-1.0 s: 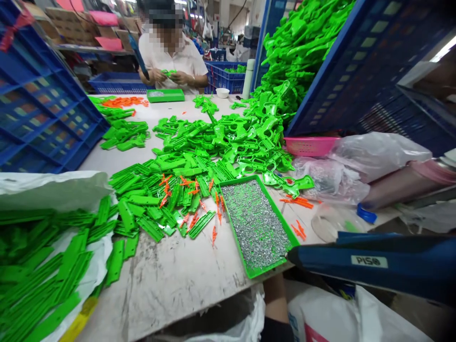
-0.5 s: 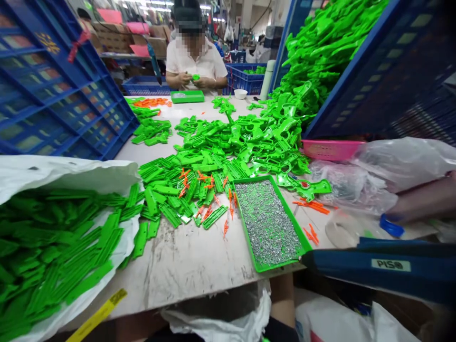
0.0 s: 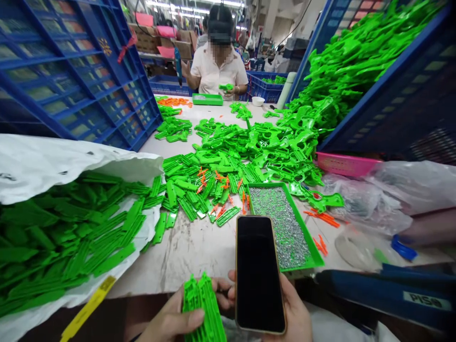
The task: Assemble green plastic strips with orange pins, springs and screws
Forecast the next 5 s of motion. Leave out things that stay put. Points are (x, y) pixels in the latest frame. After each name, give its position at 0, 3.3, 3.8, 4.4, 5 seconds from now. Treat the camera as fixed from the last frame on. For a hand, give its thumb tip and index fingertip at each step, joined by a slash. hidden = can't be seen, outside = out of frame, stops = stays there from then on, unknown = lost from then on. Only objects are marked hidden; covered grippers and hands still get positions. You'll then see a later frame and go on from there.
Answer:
smartphone: (258, 275) (351, 187) (356, 195) stops
bunch of green plastic strips: (202, 310) hidden (241, 294) (235, 295) (228, 294)
right hand: (278, 268)/(241, 268) (351, 185)/(369, 178) unknown

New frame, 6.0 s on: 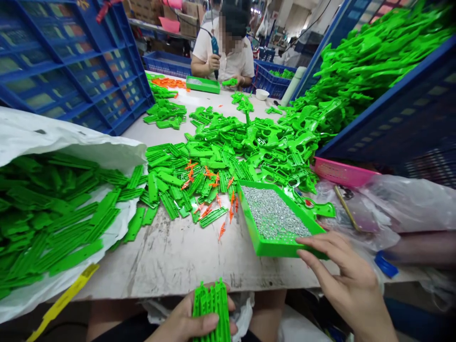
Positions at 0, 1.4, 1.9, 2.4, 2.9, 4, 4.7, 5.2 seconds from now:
bunch of green plastic strips: (212, 313) (205, 311) (197, 317) (200, 320) (203, 319) (162, 301) (163, 295) (156, 291)
green tray of screws: (277, 219) (262, 234) (272, 234) (267, 235) (263, 235) stops
orange pin with spring: (222, 230) (222, 230) (222, 230) (222, 230) (222, 230) (222, 230) (203, 239) (175, 264)
left hand: (220, 320)/(226, 292) (211, 314)/(218, 289) (207, 316)/(214, 291) (209, 321)/(216, 295) (212, 319)/(219, 297) (165, 289)/(174, 268) (167, 283)/(175, 266) (165, 282)/(171, 263)
right hand: (302, 254)/(299, 246) (245, 228)/(245, 235) (269, 286)/(266, 291) (245, 256)/(251, 270) (254, 210)/(248, 214) (205, 240)/(192, 224) (210, 237)/(206, 239) (181, 270)/(173, 263)

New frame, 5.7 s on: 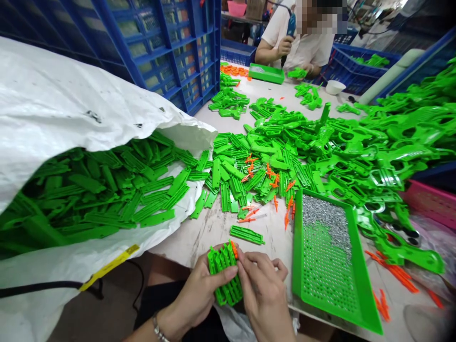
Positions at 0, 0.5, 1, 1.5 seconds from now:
bunch of green plastic strips: (224, 274) (212, 273) (216, 277) (207, 271)
orange pin with spring: (234, 250) (221, 249) (226, 253) (217, 248)
ribbed green plastic strip: (247, 235) (239, 239) (246, 246) (246, 246)
left hand: (238, 270)/(237, 254) (221, 261)/(220, 247) (223, 267)/(222, 253) (216, 260)/(216, 250)
right hand: (243, 270)/(235, 252) (250, 244)/(239, 234) (238, 197)/(242, 189) (232, 204)/(231, 193)

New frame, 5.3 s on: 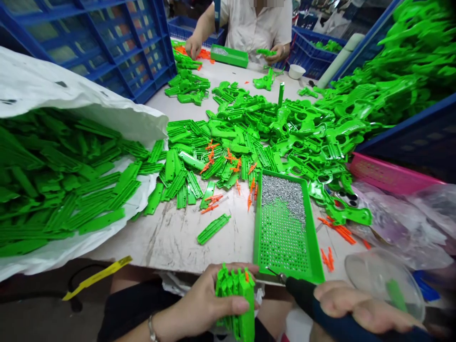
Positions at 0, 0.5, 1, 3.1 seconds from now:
bunch of green plastic strips: (234, 300) (287, 268) (277, 204) (234, 296)
blue electric screwdriver: (363, 321) outside outside (378, 325)
orange pin with spring: (247, 276) (308, 262) (285, 186) (243, 262)
flat green plastic strip: (247, 306) (297, 264) (286, 207) (247, 299)
left hand: (251, 307)/(255, 279) (309, 288)/(316, 260) (294, 196)/(286, 194) (248, 282)/(249, 276)

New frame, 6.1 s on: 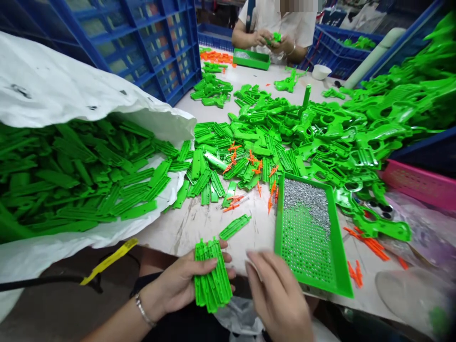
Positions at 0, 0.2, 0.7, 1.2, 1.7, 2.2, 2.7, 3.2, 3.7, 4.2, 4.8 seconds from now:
bunch of green plastic strips: (212, 275) (193, 271) (190, 252) (191, 252) (193, 256) (193, 255) (192, 256) (187, 258) (174, 251) (190, 258) (196, 257)
orange pin with spring: (232, 207) (232, 207) (232, 201) (229, 229) (231, 228) (211, 238) (209, 238) (203, 239) (191, 233) (206, 242) (211, 236)
flat green plastic strip: (229, 195) (229, 195) (229, 195) (229, 195) (229, 195) (229, 195) (229, 195) (232, 196) (207, 243) (220, 245) (209, 250)
left hand: (218, 262)/(225, 245) (205, 256)/(211, 244) (197, 240)/(200, 226) (196, 241)/(201, 226) (201, 246)/(204, 234) (207, 251)/(209, 240) (205, 249)/(209, 237) (193, 246)/(199, 236) (180, 239)/(187, 230) (201, 251)/(205, 240) (211, 255)/(213, 245)
right hand: (249, 273)/(244, 252) (235, 238)/(223, 229) (226, 206)/(227, 208) (229, 229)/(228, 226) (233, 236)/(232, 229) (213, 249)/(206, 238) (215, 262)/(203, 241) (232, 197)/(231, 199) (218, 244)/(207, 235) (221, 256)/(219, 238) (217, 269)/(208, 246)

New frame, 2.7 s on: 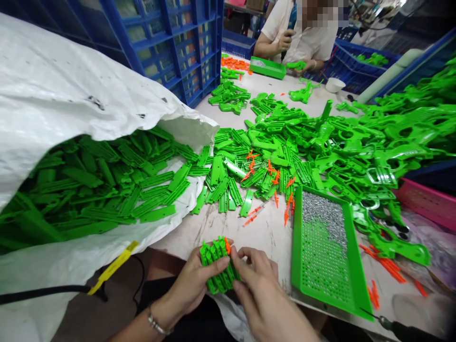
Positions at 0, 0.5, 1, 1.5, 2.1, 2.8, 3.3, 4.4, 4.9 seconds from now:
bunch of green plastic strips: (218, 266) (213, 267) (201, 259) (217, 267) (222, 267) (236, 268) (283, 306) (285, 310) (291, 323)
orange pin with spring: (227, 246) (222, 246) (210, 240) (226, 250) (231, 245) (239, 242) (284, 268) (286, 273) (296, 287)
flat green plastic strip: (247, 203) (250, 204) (226, 251) (242, 255) (233, 260) (246, 266) (293, 310) (295, 314) (301, 330)
left hand: (232, 259)/(233, 247) (220, 256)/(222, 244) (208, 247)/(210, 238) (229, 262)/(230, 249) (239, 267)/(238, 256) (248, 266)/(249, 253) (298, 302)/(295, 290) (302, 311)/(298, 295) (315, 332)/(306, 320)
right hand: (240, 273)/(227, 250) (252, 205)/(250, 207) (240, 254)/(229, 244) (245, 267)/(243, 249) (244, 281)/(237, 257) (251, 292)/(251, 287) unknown

